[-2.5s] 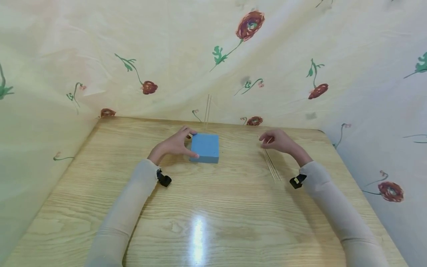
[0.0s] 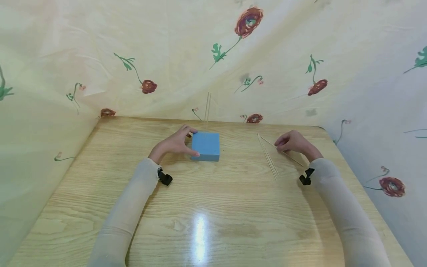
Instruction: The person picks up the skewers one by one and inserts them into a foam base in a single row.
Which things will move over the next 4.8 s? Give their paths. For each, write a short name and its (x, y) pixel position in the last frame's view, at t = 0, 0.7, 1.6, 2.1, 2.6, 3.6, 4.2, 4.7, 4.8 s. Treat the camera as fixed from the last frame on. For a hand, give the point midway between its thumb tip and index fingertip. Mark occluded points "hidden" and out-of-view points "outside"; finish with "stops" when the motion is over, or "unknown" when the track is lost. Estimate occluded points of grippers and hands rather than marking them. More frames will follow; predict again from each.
thin wooden skewer: (281, 151) (277, 142) (254, 123) (239, 110) (227, 107) (217, 111) (215, 112) stops
right hand: (283, 147) (282, 139) (260, 122) (246, 115) (233, 111) (223, 112) (219, 114) stops

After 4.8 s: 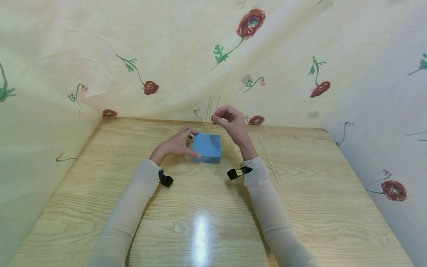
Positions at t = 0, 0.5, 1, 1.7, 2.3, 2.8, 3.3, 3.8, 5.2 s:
right hand: (221, 116) (220, 116) (220, 115) (220, 116) (218, 116) (218, 116) (219, 117) (219, 120) (273, 146)

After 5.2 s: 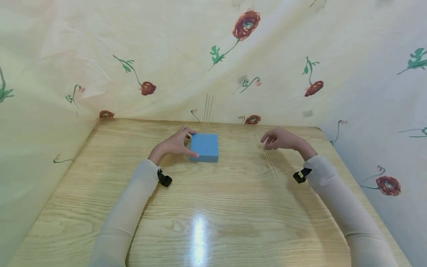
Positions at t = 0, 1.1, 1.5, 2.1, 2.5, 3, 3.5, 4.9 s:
thin wooden skewer: (268, 156) (267, 154) (268, 154) (270, 153) (272, 153) (273, 153) (274, 152) (263, 133)
right hand: (270, 145) (270, 148) (270, 148) (274, 147) (274, 147) (275, 147) (276, 147) (269, 132)

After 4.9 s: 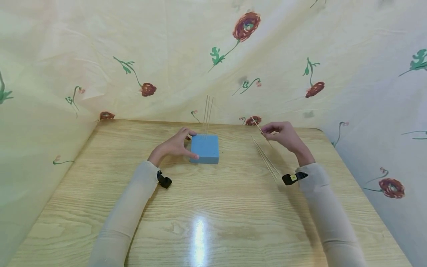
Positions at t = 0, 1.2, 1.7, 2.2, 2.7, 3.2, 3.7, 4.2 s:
thin wooden skewer: (264, 134) (236, 108) (227, 106) (223, 107) (221, 108) (219, 109) (217, 110) (215, 111)
right hand: (269, 133) (243, 112) (233, 110) (229, 110) (226, 112) (224, 112) (222, 111) (220, 112)

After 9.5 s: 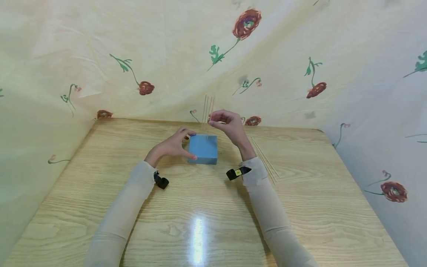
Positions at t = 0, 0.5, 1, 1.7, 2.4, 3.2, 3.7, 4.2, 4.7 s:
right hand: (217, 120) (217, 121) (223, 119) (240, 122) (264, 137) (269, 150) stops

